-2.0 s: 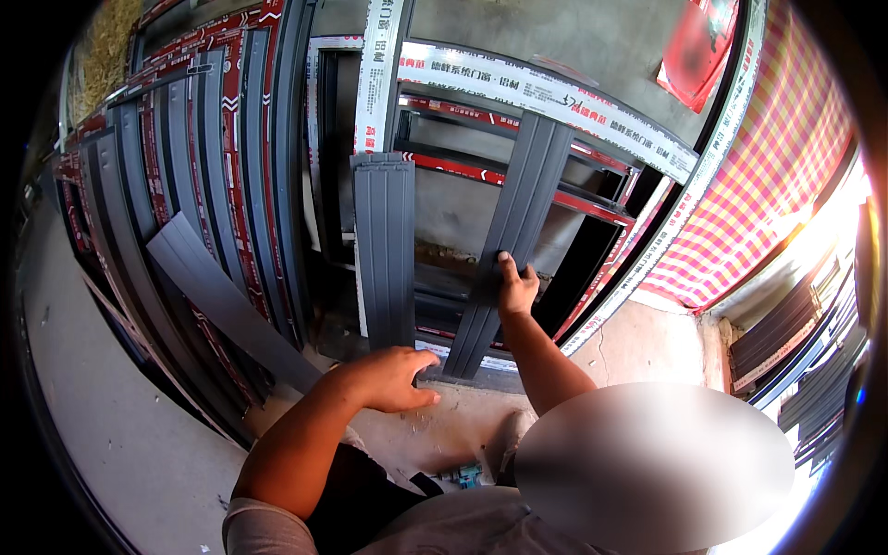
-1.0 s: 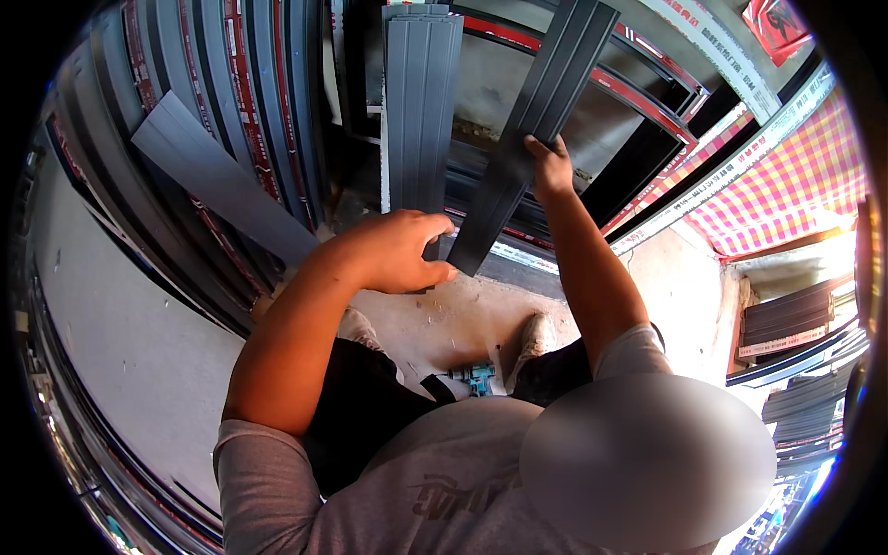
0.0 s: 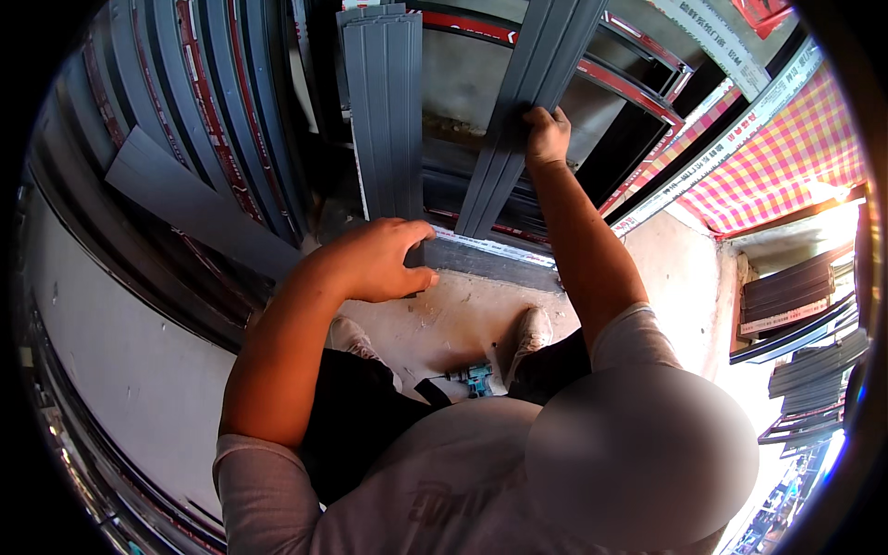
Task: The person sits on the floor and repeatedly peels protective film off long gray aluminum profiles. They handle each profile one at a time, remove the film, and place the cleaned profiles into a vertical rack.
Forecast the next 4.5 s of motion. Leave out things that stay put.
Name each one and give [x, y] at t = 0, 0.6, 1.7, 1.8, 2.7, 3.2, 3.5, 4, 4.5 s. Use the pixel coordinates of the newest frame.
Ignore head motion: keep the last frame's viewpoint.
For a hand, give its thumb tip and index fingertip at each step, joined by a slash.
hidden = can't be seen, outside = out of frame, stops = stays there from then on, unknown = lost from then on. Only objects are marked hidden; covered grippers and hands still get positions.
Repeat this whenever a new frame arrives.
gray ribbed aluminum slat: [519, 100] [519, 98] [434, 25] [434, 25] [428, 5] stops
gray ribbed aluminum slat: [388, 132] [388, 132] [388, 132] [388, 132] [396, 152] [419, 178] [377, 139] [356, 147] [374, 188]
left hand: [430, 279]/[425, 235] [430, 278]/[425, 237] [433, 279]/[426, 236] [433, 279]/[426, 236] [431, 239]/[423, 206] [400, 195]/[397, 183] [372, 162]/[382, 159] [393, 174]/[382, 162] [257, 153]/[285, 133]
right hand: [532, 109]/[530, 112] [531, 104]/[528, 105] [438, 107]/[436, 122] [437, 106]/[432, 122] [428, 83]/[447, 40] [424, 220]/[417, 206] [461, 236]/[472, 220] [506, 261]/[517, 260] [558, 247]/[556, 246]

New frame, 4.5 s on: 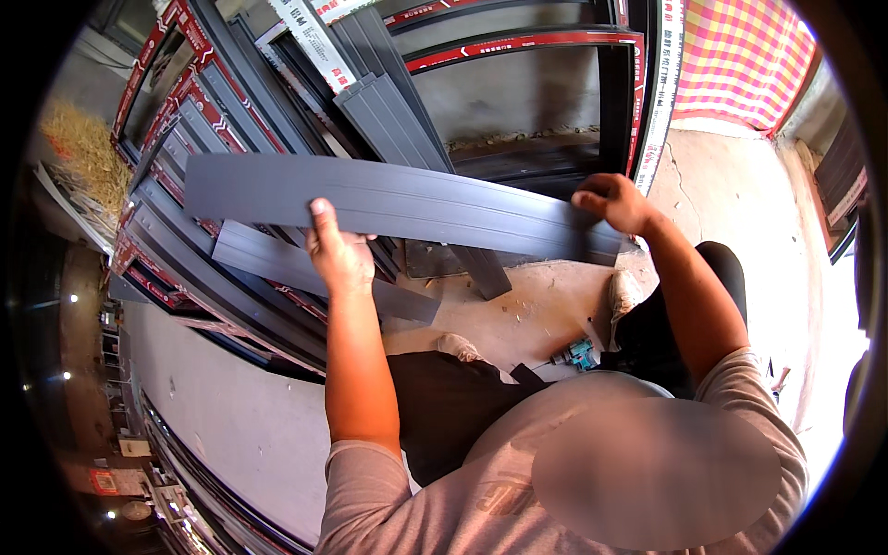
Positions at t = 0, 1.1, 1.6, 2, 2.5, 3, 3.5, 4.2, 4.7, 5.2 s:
gray ribbed aluminum slat: [409, 204] [361, 259] [363, 241] [375, 244] [377, 213] [397, 179] [417, 165] [491, 170] [541, 129] [503, 119]
left hand: [313, 202]/[329, 187] [286, 231]/[324, 244] [301, 208]/[358, 229] [299, 206]/[349, 221] [272, 218]/[321, 176] [360, 190]/[351, 174] [383, 197]/[381, 174] [468, 229]/[477, 217] [533, 325]/[537, 277] [505, 303]/[506, 261]
right hand: [578, 195]/[582, 197] [576, 235]/[574, 231] [573, 251]/[573, 249] [575, 245]/[574, 244] [579, 231]/[583, 226] [599, 209]/[604, 204] [649, 163]/[634, 163] [624, 156]/[615, 160] [548, 108]/[554, 132] [499, 83]/[515, 112]

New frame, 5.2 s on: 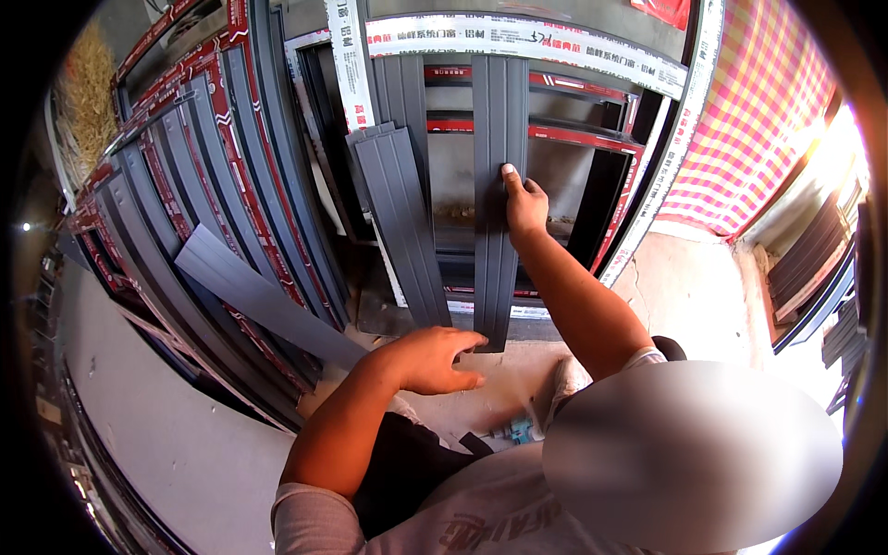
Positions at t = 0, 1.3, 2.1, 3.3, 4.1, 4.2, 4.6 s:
gray ribbed aluminum slat: [498, 201] [453, 177] stops
gray ribbed aluminum slat: [407, 229] [407, 229] [407, 229] [423, 281] [441, 256] [446, 259] [439, 273]
left hand: [478, 382]/[480, 341] [458, 369]/[459, 327] [429, 352]/[423, 311] [402, 266]/[380, 236] [312, 257]/[325, 232] [322, 263]/[337, 238] [333, 300]/[339, 249]
right hand: [506, 167]/[512, 198] [458, 141]/[463, 161] [453, 165]/[458, 176] [435, 252]/[443, 211] [610, 274]/[592, 278] [615, 275]/[597, 278] [606, 285]/[591, 289]

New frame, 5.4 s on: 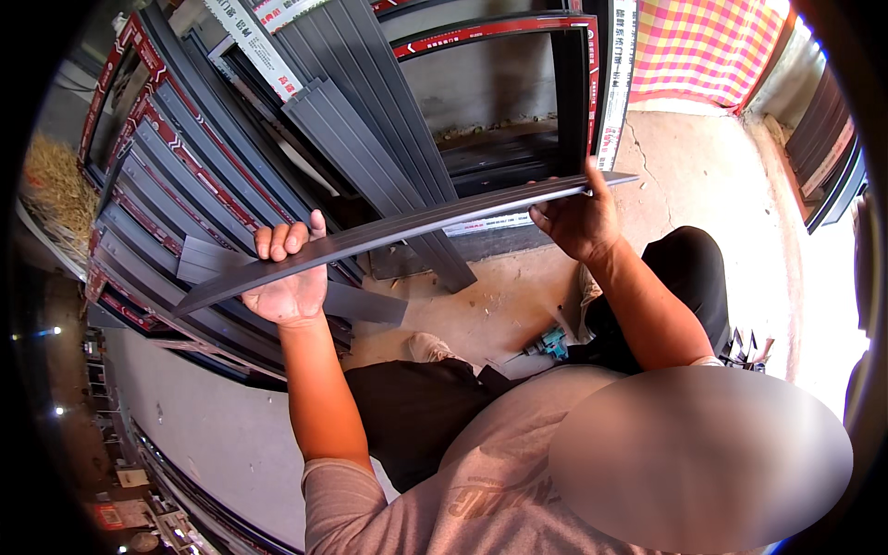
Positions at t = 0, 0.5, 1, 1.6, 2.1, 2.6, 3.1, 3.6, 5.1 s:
gray ribbed aluminum slat: [409, 225] [428, 171] [420, 183] [391, 201] [396, 206] [457, 166] [545, 113] [476, 110] [441, 94]
left hand: [256, 272]/[266, 233] [289, 232]/[299, 204] [292, 238]/[298, 215] [315, 257]/[312, 208] [353, 245]/[344, 199] [355, 228]/[372, 218] [526, 352]/[523, 305] [494, 327]/[483, 291] [490, 329]/[484, 290]
right hand: [581, 164]/[553, 178] [582, 170]/[568, 167] [588, 169]/[561, 167] [576, 176]/[564, 179] [594, 171]/[572, 169] [674, 122]/[619, 91] [580, 60]/[556, 77] [477, 77]/[477, 89] [442, 75]/[447, 84]

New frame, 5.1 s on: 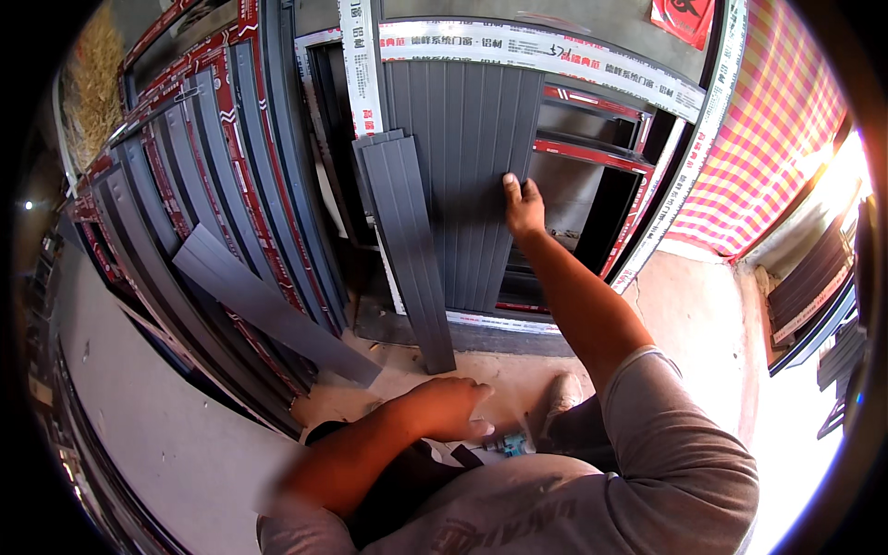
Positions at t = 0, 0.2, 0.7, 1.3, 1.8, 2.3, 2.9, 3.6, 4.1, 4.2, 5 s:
gray ribbed aluminum slat: [411, 250] [411, 250] [406, 252] [446, 283] [447, 272] [404, 275] [408, 287] [416, 306] [412, 302] [408, 302] [394, 295]
left hand: [485, 430]/[483, 391] [490, 428]/[487, 391] [486, 419]/[481, 385] [433, 309]/[405, 285] [461, 331]/[456, 335] [409, 304]/[417, 303] [385, 304]/[388, 298] [362, 317]/[385, 281] [374, 323]/[375, 283] [373, 322]/[375, 282] [382, 315]/[387, 299]
right hand: [505, 175]/[503, 182] [499, 241]/[512, 243] [417, 187]/[415, 152] [457, 285]/[465, 263] [494, 315]/[500, 286] [580, 300]/[586, 295] [598, 297]/[591, 294] [610, 301]/[599, 292] [600, 303]/[594, 300] [591, 304]/[586, 305] [611, 294]/[588, 291]

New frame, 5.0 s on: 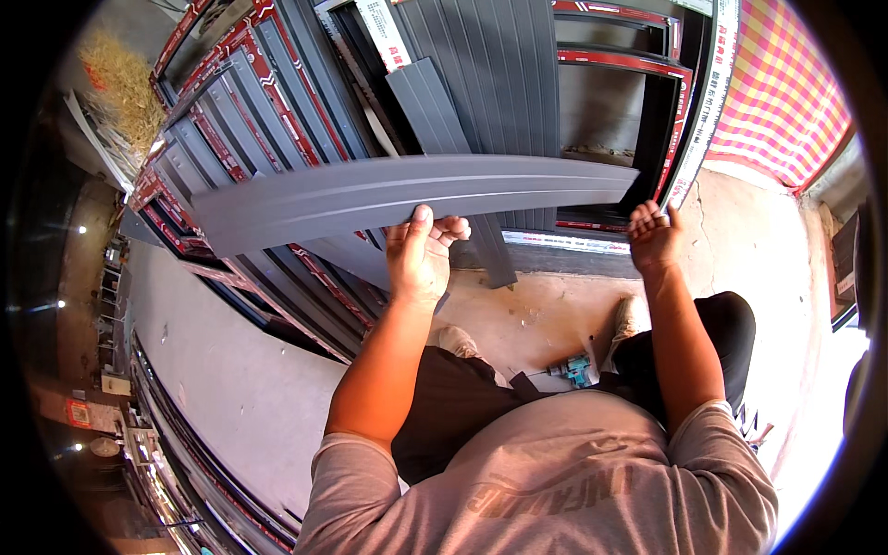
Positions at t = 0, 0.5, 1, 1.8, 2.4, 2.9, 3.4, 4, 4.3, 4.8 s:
gray ribbed aluminum slat: [423, 189] [580, 191] [621, 136] [583, 106] [580, 106] [583, 116] [575, 109] stops
gray ribbed aluminum slat: [438, 128] [438, 128] [438, 128] [438, 128] [438, 128] [438, 128] [434, 162] [442, 187] [442, 166] [524, 187]
left hand: [421, 215]/[425, 201] [524, 262]/[539, 262] [556, 355]/[563, 324] [532, 333]/[536, 300] [529, 334]/[532, 300] [538, 330]/[538, 298] [532, 319]/[531, 288] [491, 219]/[488, 217] [453, 188]/[457, 181] [470, 206]/[471, 186]
right hand: [662, 203]/[640, 201] [609, 205]/[594, 182] [622, 149]/[627, 159] [582, 96]/[587, 105] [578, 102]/[588, 108] [571, 190]/[587, 190] [462, 165]/[481, 165] [512, 205]/[512, 193] [563, 262]/[565, 262] [635, 210]/[622, 216]

